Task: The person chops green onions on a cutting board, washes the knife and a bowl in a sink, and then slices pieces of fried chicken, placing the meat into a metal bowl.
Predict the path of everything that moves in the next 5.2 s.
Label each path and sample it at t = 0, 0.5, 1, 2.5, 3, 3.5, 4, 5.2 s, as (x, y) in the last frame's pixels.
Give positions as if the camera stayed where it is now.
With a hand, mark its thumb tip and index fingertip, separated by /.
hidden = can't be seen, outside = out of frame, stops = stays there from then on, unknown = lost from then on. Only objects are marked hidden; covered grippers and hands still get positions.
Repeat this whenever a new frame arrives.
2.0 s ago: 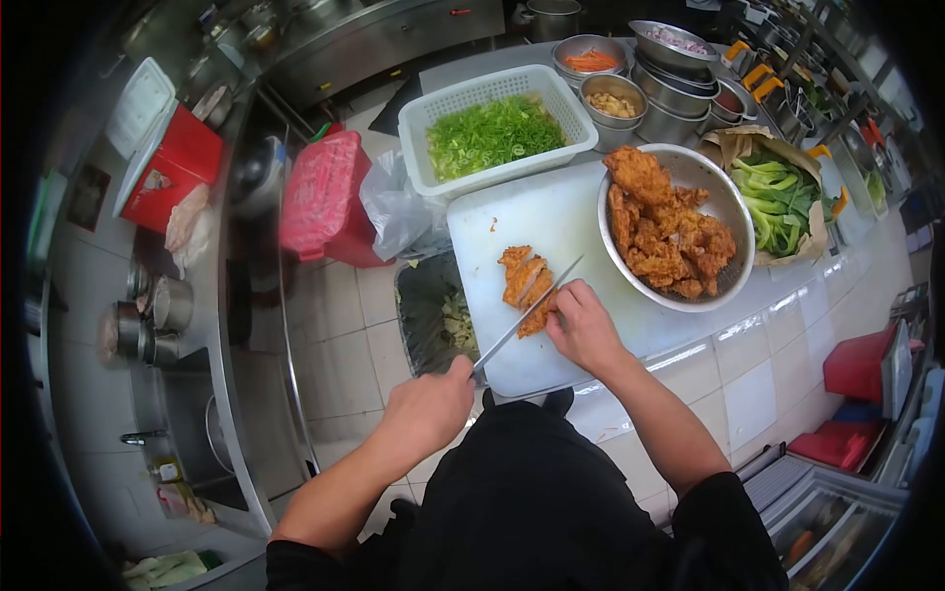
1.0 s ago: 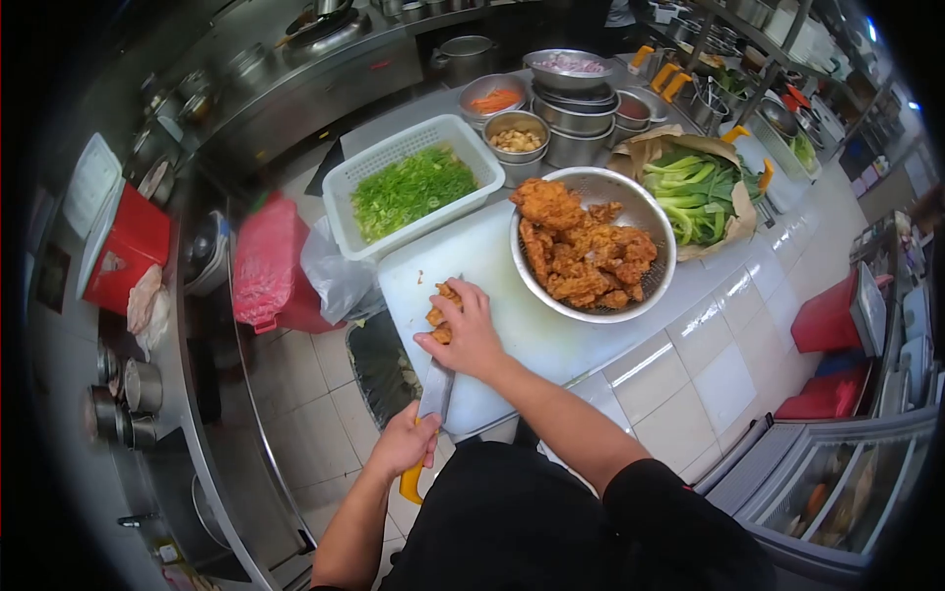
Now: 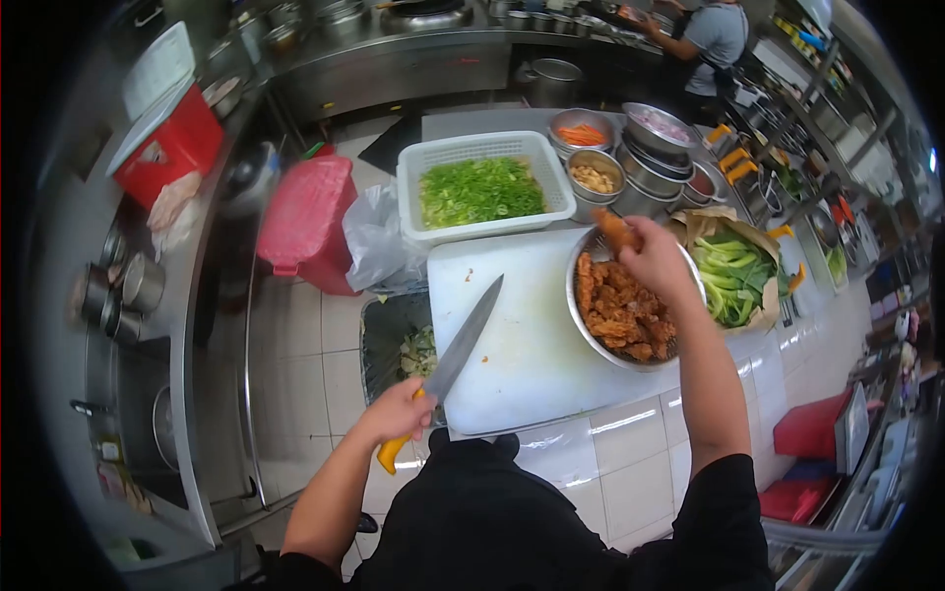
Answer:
yellow-handled knife: (444, 372) (415, 352) (446, 352) (503, 337) (503, 355) (474, 356) (488, 372) (429, 314)
large fried chicken cutlet: (614, 230) (523, 310) (512, 337) (507, 334) (510, 337) (503, 324) (501, 323) (513, 329)
left hand: (432, 399)/(428, 401) (403, 386)/(401, 386) (410, 404)/(401, 399) (472, 366)/(465, 361) (473, 381)/(468, 378) (440, 397)/(428, 393) (450, 418)/(446, 415) (401, 364)/(389, 356)
right hand: (626, 248)/(628, 220) (556, 290)/(548, 278) (526, 358)/(535, 335) (530, 349)/(532, 338) (531, 356)/(534, 348) (521, 371)/(530, 355) (531, 352)/(532, 343) (494, 386)/(530, 313)

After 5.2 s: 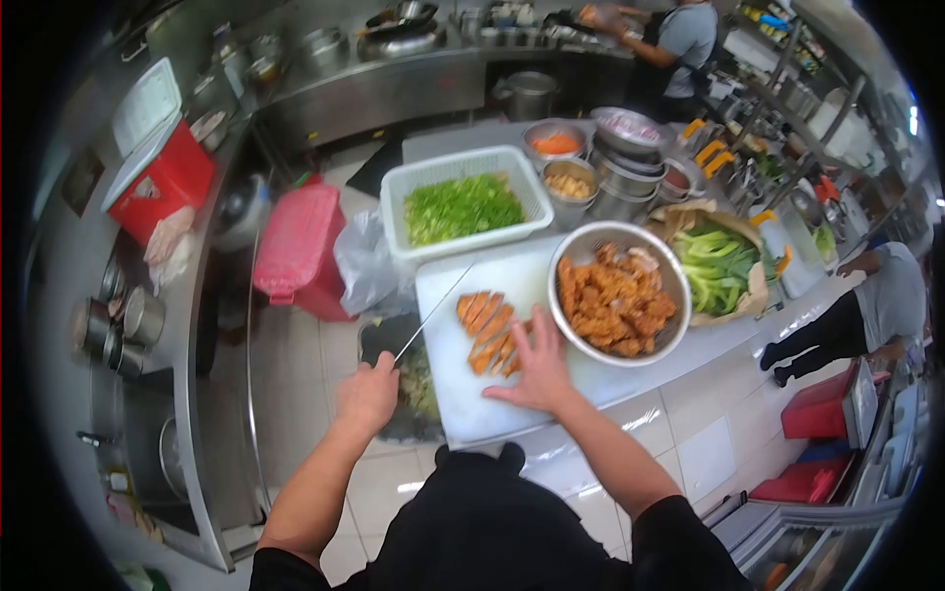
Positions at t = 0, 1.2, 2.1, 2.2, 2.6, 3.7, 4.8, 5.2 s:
yellow-handled knife: (419, 328) (500, 352) (471, 395) (473, 386) (471, 373) (464, 391) (451, 395) (470, 364)
left hand: (396, 377)/(384, 371) (482, 371)/(478, 378) (450, 413)/(454, 419) (462, 410)/(465, 411) (452, 411)/(452, 402) (449, 430)/(444, 419) (417, 443)/(407, 438) (434, 401)/(431, 399)
right hand: (487, 393)/(516, 320) (617, 239)/(643, 220) (471, 325)/(482, 314) (486, 307)/(499, 297) (633, 310)/(627, 290) (595, 311)/(587, 304) (508, 370)/(510, 359) (505, 371)/(506, 358)

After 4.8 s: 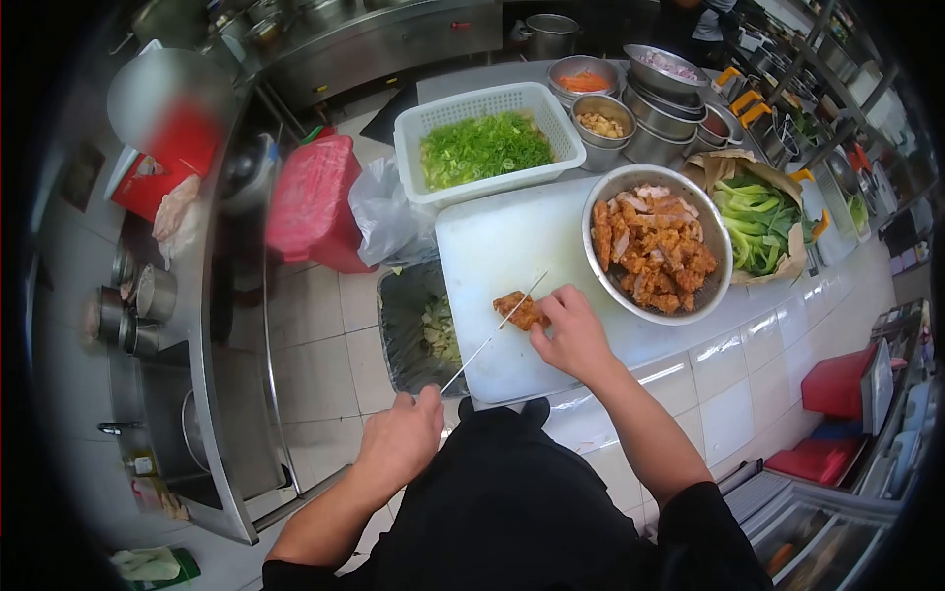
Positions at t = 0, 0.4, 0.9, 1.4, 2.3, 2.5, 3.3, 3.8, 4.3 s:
yellow-handled knife: (475, 355) (496, 319) (503, 329) (503, 325) (535, 351) (511, 340) (482, 371) (448, 355) (456, 325)
oblong fried chicken piece: hidden hidden hidden hidden hidden hidden (611, 227) (538, 265) (520, 301)
left hand: (438, 410)/(428, 404) (457, 360)/(454, 358) (457, 373)/(454, 367) (467, 368)/(454, 361) (524, 381)/(514, 383) (494, 382)/(482, 372) (470, 407)/(468, 408) (448, 385)/(444, 385) (429, 382)/(417, 377)
right hand: (539, 326)/(541, 313) (535, 326)/(536, 312) (544, 324)/(547, 317) (537, 349)/(556, 308) (557, 241)/(578, 223) (660, 209)/(683, 195) (587, 244)/(614, 225) (540, 252)/(569, 249) (535, 309)/(543, 284)

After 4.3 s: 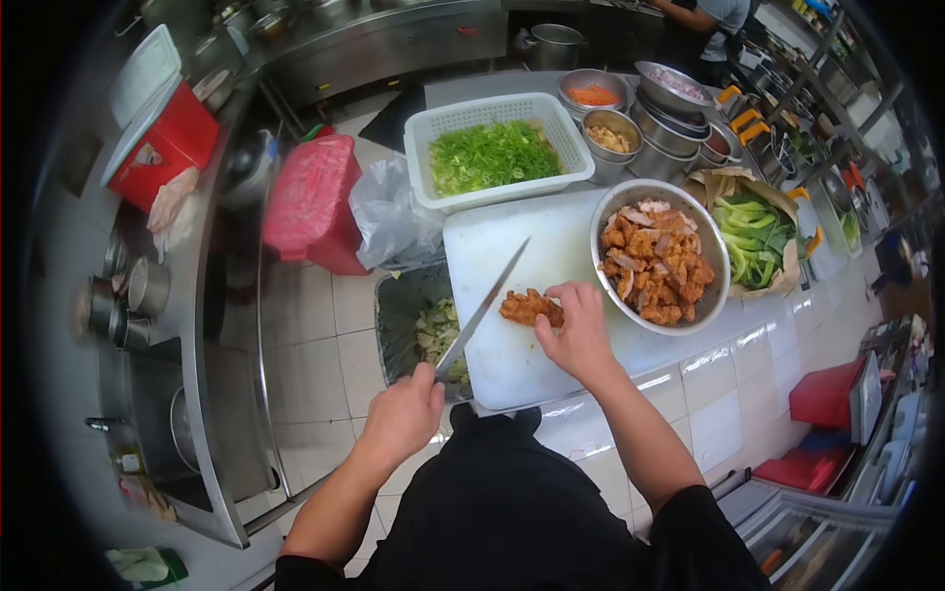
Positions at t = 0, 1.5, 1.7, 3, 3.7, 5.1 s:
yellow-handled knife: (467, 331) (486, 348) (508, 318) (462, 291) (498, 346) (469, 338)
oblong fried chicken piece: (530, 309) (519, 307) (520, 305) (524, 300) (538, 266) hidden
left hand: (438, 388)/(426, 382) (445, 394)/(436, 390) (473, 352)/(465, 349) (429, 338)/(420, 332) (495, 381)/(486, 379) (442, 395)/(436, 364)
right hand: (544, 317)/(553, 293) (544, 312)/(542, 302) (546, 314)/(545, 306) (519, 340)/(544, 278) (522, 257)/(536, 243) (619, 236)/(620, 231)

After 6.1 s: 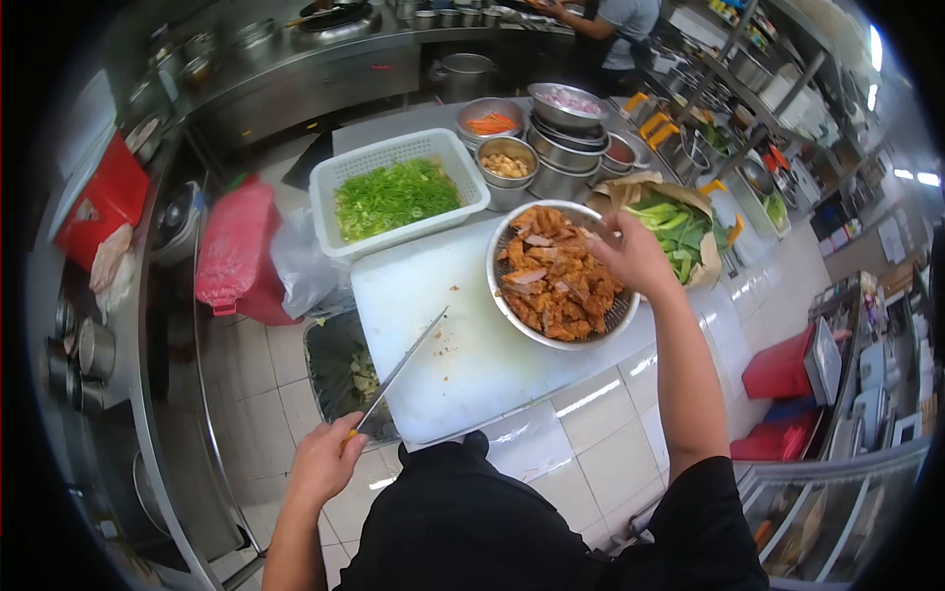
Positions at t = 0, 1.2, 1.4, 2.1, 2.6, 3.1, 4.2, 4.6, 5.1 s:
yellow-handled knife: (387, 383) (480, 322) (488, 326) (497, 286) (443, 311) (444, 304) (452, 278) (418, 297) (346, 353)
left hand: (363, 440)/(357, 415) (458, 348)/(460, 324) (455, 356)/(458, 329) (459, 333)/(458, 302) (404, 350)/(406, 323) (428, 336)/(425, 316) (413, 308)/(414, 279) (369, 332)/(373, 296) (307, 390)/(308, 400)
right hand: (593, 239)/(602, 227) (599, 318)/(606, 310) (611, 304)/(618, 297) (617, 250)/(624, 246) (570, 324)/(576, 303) (562, 311)/(568, 290) (606, 256)/(611, 234) (634, 261)/(637, 270) (723, 297)/(738, 270)

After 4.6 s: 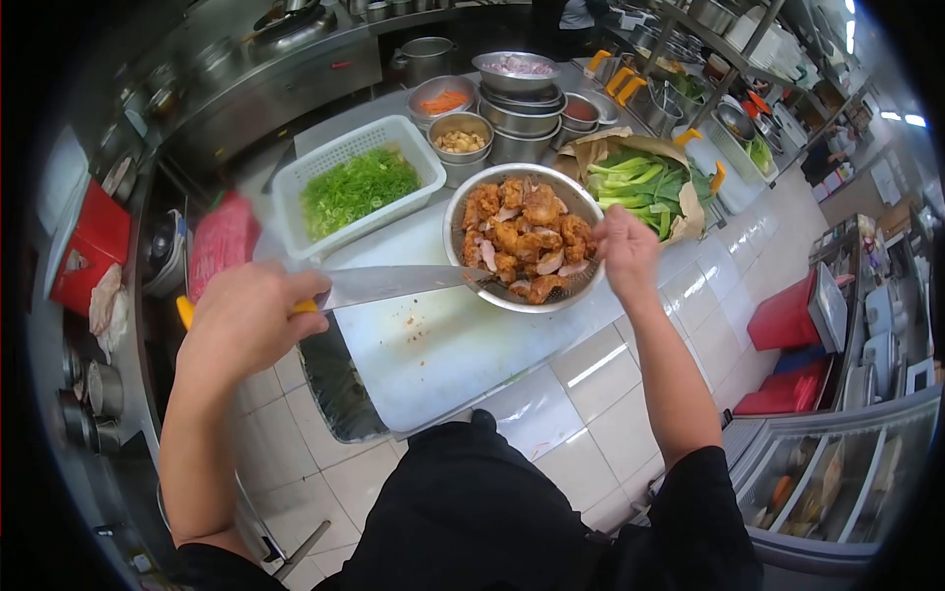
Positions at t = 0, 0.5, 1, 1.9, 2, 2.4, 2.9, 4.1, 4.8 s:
yellow-handled knife: (359, 287) (316, 351) (368, 349) (331, 311) (332, 305) (330, 341) (347, 335) (389, 333) (355, 360)
triangular fried chicken piece: hidden hidden hidden (405, 309) (400, 307) (397, 306) (398, 305) (406, 308) (375, 284)
left hand: (316, 327)/(316, 292) (283, 391)/(288, 401) (356, 384)/(358, 389) (316, 350)/(307, 347) (310, 348)/(302, 344) (292, 377)/(287, 373) (304, 376)/(299, 372) (351, 362)/(344, 361) (351, 383)/(349, 389)
right hand: (593, 219)/(600, 228) (696, 246)/(711, 215) (523, 263)/(552, 227) (419, 301)/(435, 283) (421, 307)/(437, 283) (403, 321)/(407, 303) (412, 320)/(414, 308) (420, 338)/(429, 316) (355, 282)/(369, 259)

